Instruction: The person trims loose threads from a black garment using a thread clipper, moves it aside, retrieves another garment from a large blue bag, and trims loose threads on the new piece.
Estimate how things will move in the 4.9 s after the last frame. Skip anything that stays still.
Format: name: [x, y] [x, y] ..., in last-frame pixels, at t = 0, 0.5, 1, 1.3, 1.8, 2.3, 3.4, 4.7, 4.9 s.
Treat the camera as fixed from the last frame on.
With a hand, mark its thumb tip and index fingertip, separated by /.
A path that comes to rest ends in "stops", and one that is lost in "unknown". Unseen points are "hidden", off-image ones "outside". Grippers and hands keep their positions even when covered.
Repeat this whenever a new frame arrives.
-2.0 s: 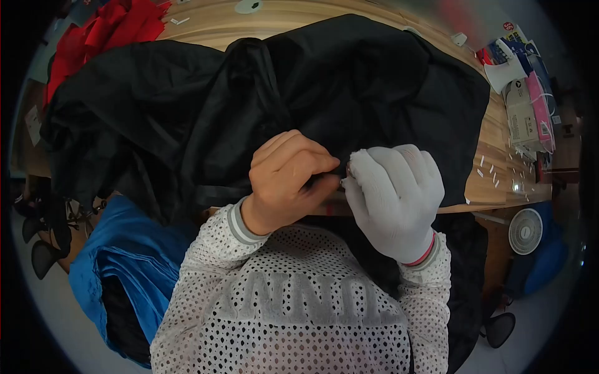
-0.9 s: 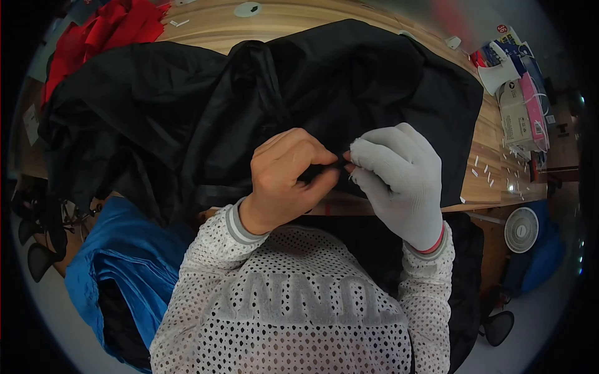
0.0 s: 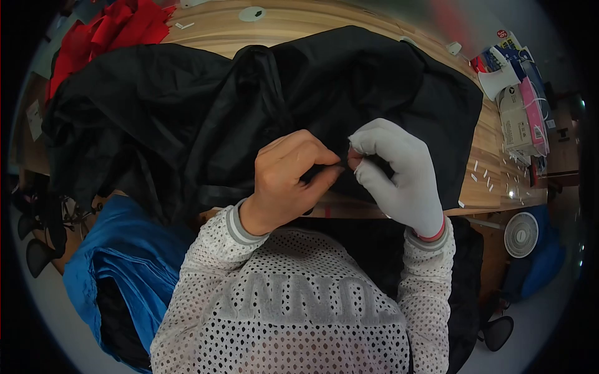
black garment: [271, 117] [263, 114] [268, 112] [269, 111] [271, 112] [272, 116] [263, 113] [278, 99] [276, 91]
small white garment label: hidden [351, 162] [358, 150] [361, 160] [365, 178] [349, 168] [336, 114] [366, 144] [363, 145]
left hand: [332, 167]/[327, 160] [334, 155]/[331, 145] [335, 149]/[340, 150] [336, 150]/[344, 148] [353, 158]/[356, 152] [345, 155]/[343, 151] [325, 106]/[327, 104] [358, 131]/[359, 124] [349, 119]/[356, 102]
right hand: [365, 165]/[357, 152] [387, 167]/[404, 135] [367, 153]/[386, 131] [364, 156]/[366, 145] [385, 161]/[385, 149] [365, 163]/[355, 159] [392, 152]/[396, 130] [446, 104]/[449, 88] [442, 132]/[457, 109]

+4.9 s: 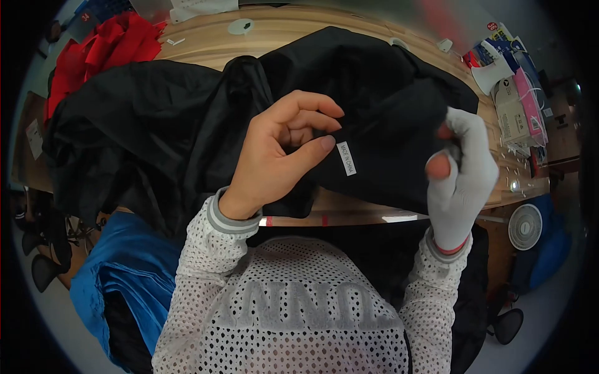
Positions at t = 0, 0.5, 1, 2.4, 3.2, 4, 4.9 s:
black garment: [257, 112] [261, 111] [263, 114] [253, 116] [245, 101] [254, 111] [241, 143]
metal thread clipper: hidden [369, 176] [367, 183] [353, 172] hidden hidden hidden
small white garment label: [346, 159] [351, 165] [355, 176] [346, 170] [356, 140] hidden [340, 132]
left hand: [331, 134]/[337, 117] [338, 151]/[345, 121] [342, 163]/[352, 133] [336, 155]/[337, 144] [328, 124]/[329, 99] [344, 115]/[344, 98] [315, 124]/[320, 112]
right hand: [425, 141]/[441, 115] [372, 168]/[356, 168] [367, 171]/[355, 185] [349, 168]/[349, 170] [341, 184]/[345, 175] [333, 138]/[351, 123] [302, 229]/[305, 223]

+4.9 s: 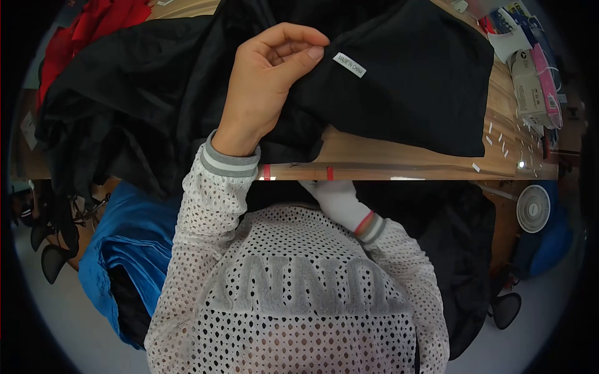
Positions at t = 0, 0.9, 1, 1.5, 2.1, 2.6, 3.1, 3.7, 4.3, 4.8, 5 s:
black garment: [229, 79] [232, 30] [236, 30] [260, 30] [256, 52] [259, 40] [253, 53] [265, 39] [271, 39] [250, 47] [248, 44]
small white garment label: [349, 65] [375, 64] [381, 71] [368, 78] [354, 85] hidden hidden [361, 98] [367, 85] [372, 74] hidden
left hand: [319, 55]/[325, 41] [340, 42]/[345, 26] [350, 49]/[356, 35] [358, 65]/[361, 50] [337, 75]/[343, 59] [346, 72]/[351, 46] [349, 108]/[363, 71] [341, 101]/[354, 60] [337, 102]/[347, 94] [343, 65]/[353, 54] [344, 70]/[355, 62]
right hand: [308, 186]/[310, 179] [366, 142]/[370, 124] [398, 127]/[413, 103] [382, 93]/[384, 73] [377, 89]/[364, 78] [372, 81]/[369, 57] [373, 109]/[356, 95] [407, 76]/[388, 34] [406, 123]/[416, 90] [369, 144]/[366, 121] [356, 134]/[354, 117]

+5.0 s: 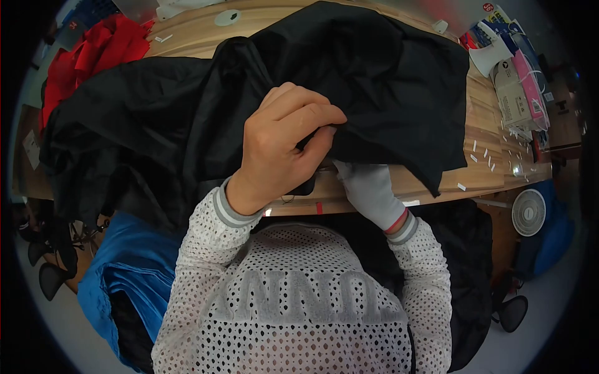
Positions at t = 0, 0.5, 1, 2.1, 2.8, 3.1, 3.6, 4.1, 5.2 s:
black garment: [243, 105] [264, 101] [276, 105] [277, 106] [265, 108] [261, 98] [256, 99] [254, 97] [289, 85]
metal thread clipper: hidden [414, 190] [360, 199] [399, 174] [392, 160] [389, 156] [383, 151] [377, 145] hidden
small white garment label: hidden hidden hidden hidden hidden [320, 128] [330, 135] [342, 131] hidden
left hand: [325, 124]/[334, 119] [335, 154]/[345, 152] [334, 174]/[343, 166] [335, 166]/[342, 161] [333, 163]/[342, 155] [316, 114]/[315, 108] [325, 114]/[331, 120] [321, 102]/[321, 124] [353, 115]/[351, 107]
right hand: [342, 170]/[340, 156] [422, 191]/[399, 167] [362, 200]/[348, 197] [366, 178]/[367, 162] [371, 161]/[364, 153] [411, 140]/[408, 120] [409, 103]/[419, 87] [347, 139]/[353, 131] [422, 125]/[424, 89]

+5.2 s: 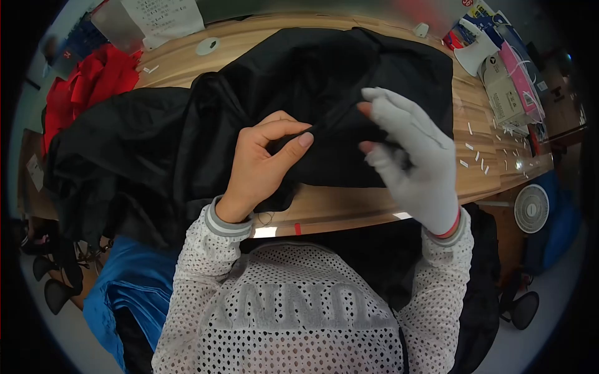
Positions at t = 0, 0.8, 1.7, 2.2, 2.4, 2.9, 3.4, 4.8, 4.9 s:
black garment: [248, 117] [189, 141] [191, 150] [193, 153] [196, 153] [194, 154] [191, 157] [184, 155] [187, 154]
metal thread clipper: hidden [335, 117] [294, 202] [301, 204] [296, 205] [299, 204] [297, 206] [288, 197] [284, 188]
left hand: [310, 139]/[310, 130] [244, 155]/[245, 144] [250, 191]/[254, 170] [257, 199]/[260, 174] [263, 198]/[265, 173] [263, 201]/[266, 172] [260, 198]/[267, 175] [256, 180]/[261, 163] [261, 174]/[265, 155]
right hand: [377, 142]/[371, 106] [332, 132]/[318, 122] [293, 208]/[276, 204] [302, 214]/[285, 204] [299, 213]/[284, 201] [299, 211]/[286, 205] [296, 213]/[285, 212] [277, 205]/[281, 212] [277, 179]/[278, 202]

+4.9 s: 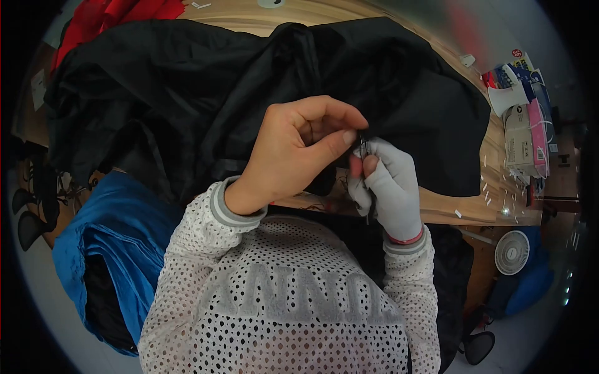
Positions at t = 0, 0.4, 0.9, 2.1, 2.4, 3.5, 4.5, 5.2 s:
black garment: [270, 93] [273, 91] [270, 83] [275, 89] [274, 88] [279, 74] [274, 81] [272, 73]
metal thread clipper: [365, 164] [368, 165] [411, 134] [371, 161] [371, 159] [379, 163] stops
left hand: [355, 142]/[362, 125] [347, 127]/[362, 118] [332, 118]/[340, 104] [350, 133]/[358, 115] [351, 136]/[360, 119] [371, 115]/[380, 88] [352, 128]/[363, 107] [325, 103]/[332, 101]
right hand: [367, 152]/[354, 176] [376, 130]/[355, 154] [421, 102]/[391, 106] [373, 158]/[354, 156] [373, 158]/[354, 158] [403, 126]/[418, 105] [398, 131]/[395, 86] [450, 152]/[460, 123]

